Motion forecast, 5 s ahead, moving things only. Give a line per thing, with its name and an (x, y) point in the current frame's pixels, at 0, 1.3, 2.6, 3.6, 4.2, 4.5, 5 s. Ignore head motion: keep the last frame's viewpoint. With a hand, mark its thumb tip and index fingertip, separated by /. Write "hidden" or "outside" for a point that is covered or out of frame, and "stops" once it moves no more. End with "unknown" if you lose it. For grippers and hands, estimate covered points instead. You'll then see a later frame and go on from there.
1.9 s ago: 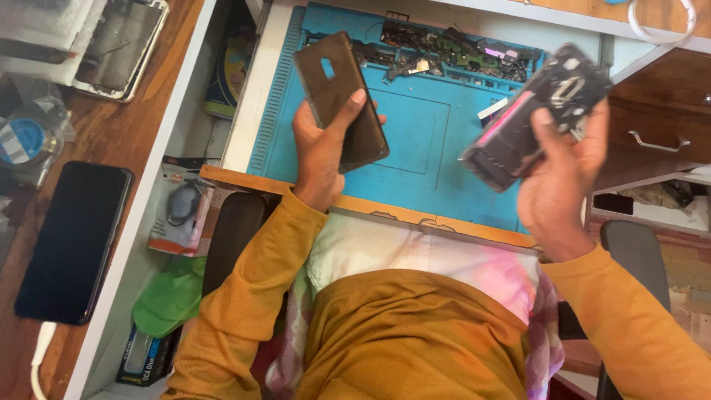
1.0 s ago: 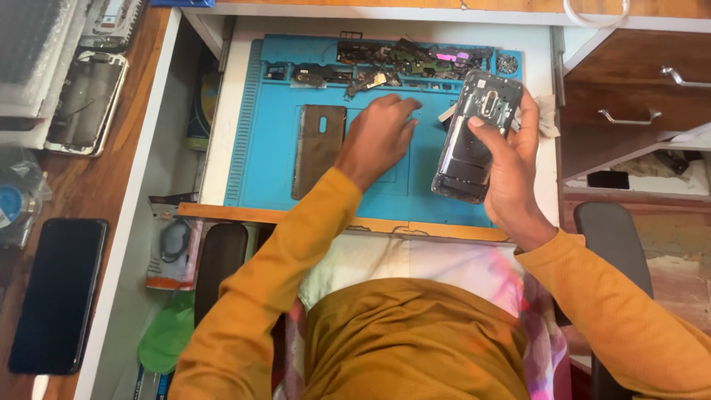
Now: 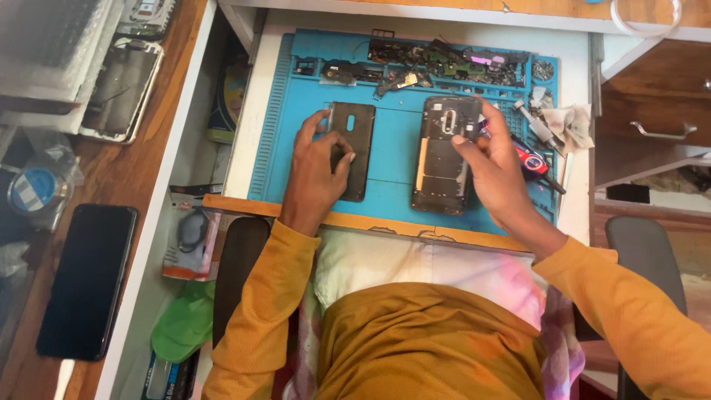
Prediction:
smartphone with exposed internals: (447, 154) (427, 159) stops
silver precision screwdriver: (535, 124) (536, 99) (603, 39) (560, 52) (470, 91) (464, 97) (462, 97)
left hand: (350, 155)/(346, 151) (345, 148)/(352, 139) (353, 151)/(353, 142) (362, 155)/(360, 148) (429, 201)/(434, 168) (429, 201)/(435, 164) (428, 194)/(436, 164)
right hand: (457, 142)/(474, 100) (534, 106)/(542, 99) (588, 51)/(649, 21) (551, 63)/(563, 50) (463, 101)/(485, 51) (466, 107)/(471, 67) (446, 115)/(464, 79)

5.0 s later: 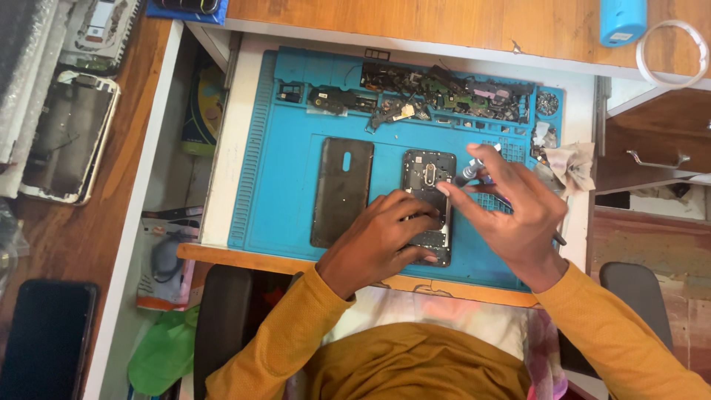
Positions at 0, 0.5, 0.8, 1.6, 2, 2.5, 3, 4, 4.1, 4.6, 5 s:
silver precision screwdriver: (472, 169) (470, 178) (466, 173) (473, 174) (467, 174) (467, 177) (469, 174) (457, 152) (451, 154) (434, 171) (439, 173)
left hand: (427, 258)/(437, 228) (429, 257)/(434, 225) (429, 250)/(434, 222) (448, 190)/(443, 175) (443, 203)/(441, 189) (442, 208)/(440, 191) (442, 203)/(440, 179) (353, 203)/(334, 204) (354, 204)/(334, 206) (396, 194)/(383, 195) (403, 217)/(407, 200)
right hand: (451, 179)/(475, 147) (495, 171)/(478, 145) (493, 171)/(472, 147) (481, 178)/(486, 143) (497, 173)/(475, 142) (480, 183)/(476, 150) (483, 177)/(479, 145) (453, 163)/(475, 112) (448, 165)/(465, 116) (453, 172)/(430, 152) (459, 172)/(444, 146)

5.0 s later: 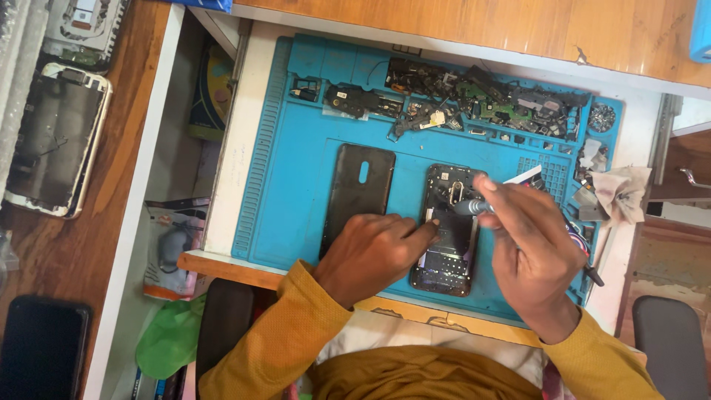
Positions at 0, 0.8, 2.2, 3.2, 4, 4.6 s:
silver precision screwdriver: (473, 207) (480, 202) (479, 203) (539, 179) (558, 172) (535, 176)
left hand: (423, 243)/(430, 225) (416, 239)/(428, 227) (415, 239)/(428, 227) (418, 237)/(429, 225) (394, 212)/(388, 207) (355, 225)/(342, 226)
right hand: (497, 206)/(487, 180) (484, 209)/(493, 179) (494, 204)/(492, 179) (532, 189)/(597, 148) (549, 179)/(614, 146) (522, 186)/(571, 145)

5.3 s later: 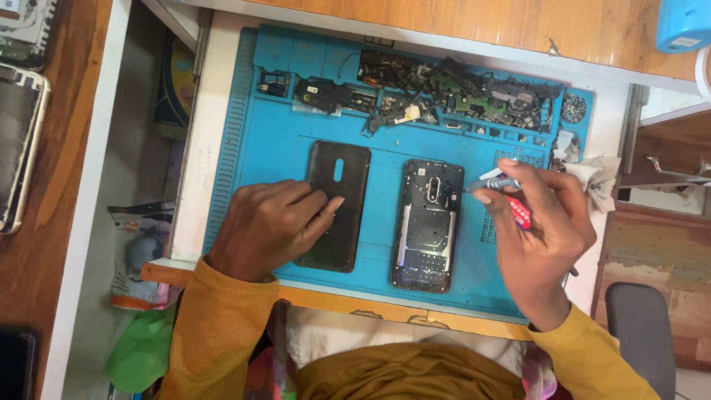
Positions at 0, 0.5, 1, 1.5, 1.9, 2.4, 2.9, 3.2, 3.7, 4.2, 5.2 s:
silver precision screwdriver: (493, 183) (486, 185) (492, 185) (490, 185) (492, 189) (496, 184) (495, 183) (493, 185) (499, 184) (522, 186) (517, 174)
left hand: (335, 204)/(314, 212) (334, 195)/(310, 210) (333, 193)/(311, 208) (334, 192)/(310, 206) (334, 193)/(312, 208) (334, 193)/(310, 207) (332, 193)/(311, 205) (333, 193)/(311, 205) (337, 194)/(313, 207) (409, 240)/(399, 217) (397, 235)/(392, 225)
right hand: (478, 192)/(507, 163) (507, 187)/(492, 164) (501, 183)/(501, 167) (509, 186)/(501, 164) (517, 195)/(510, 162) (511, 191)/(514, 151) (507, 195)/(510, 160) (513, 194)/(511, 161) (516, 188)/(519, 154) (502, 199)/(570, 153) (501, 183)/(556, 141)

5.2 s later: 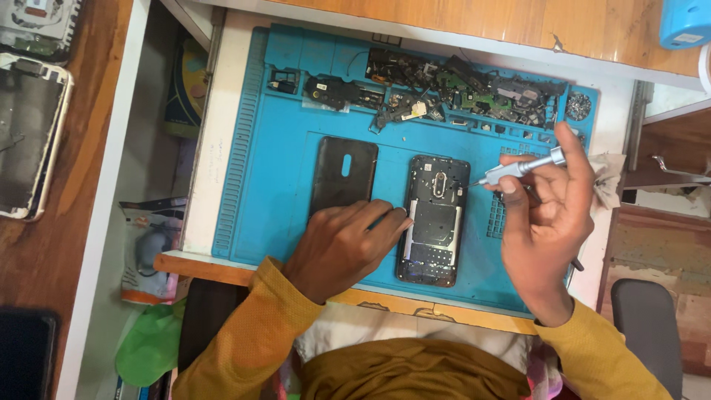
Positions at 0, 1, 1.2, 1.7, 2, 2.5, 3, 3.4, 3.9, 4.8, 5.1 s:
silver precision screwdriver: (521, 168) (452, 180) (427, 195) (445, 194) (444, 193) (442, 195) (443, 200) (447, 189) (444, 194) (480, 169) (468, 171)
left hand: (403, 228)/(399, 218) (358, 197)/(333, 214) (362, 199)/(336, 212) (367, 182)/(352, 192) (428, 212)/(412, 209) (419, 208)/(410, 203) (420, 209)/(414, 198) (420, 208)/(411, 198) (421, 208)/(412, 196) (370, 212)/(352, 215) (349, 213)/(332, 217)
right hand: (506, 177)/(560, 134) (442, 193)/(467, 148) (416, 209)/(426, 181) (458, 195)/(458, 165) (449, 200)/(455, 165) (465, 188)/(459, 164) (464, 195)/(455, 170) (461, 193)/(465, 159) (443, 201)/(461, 161) (470, 185)/(517, 131) (461, 189)/(497, 136)

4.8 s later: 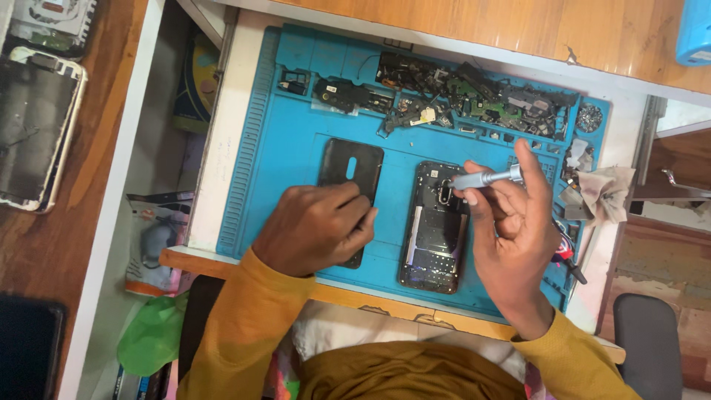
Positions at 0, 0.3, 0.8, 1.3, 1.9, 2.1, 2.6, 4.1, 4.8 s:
silver precision screwdriver: (485, 178) (473, 179) (438, 177) (443, 175) (456, 175) stops
left hand: (373, 215)/(356, 218) (352, 215)/(336, 219) (359, 198)/(336, 209) (364, 199)/(340, 210) stops
right hand: (474, 193)/(523, 142) (465, 196)/(504, 146) (429, 189)/(442, 158) (457, 175)/(442, 154) (476, 176)/(462, 142) (462, 178)/(465, 142) (459, 184)/(457, 154) (454, 178)/(463, 145) (455, 181)/(463, 145)

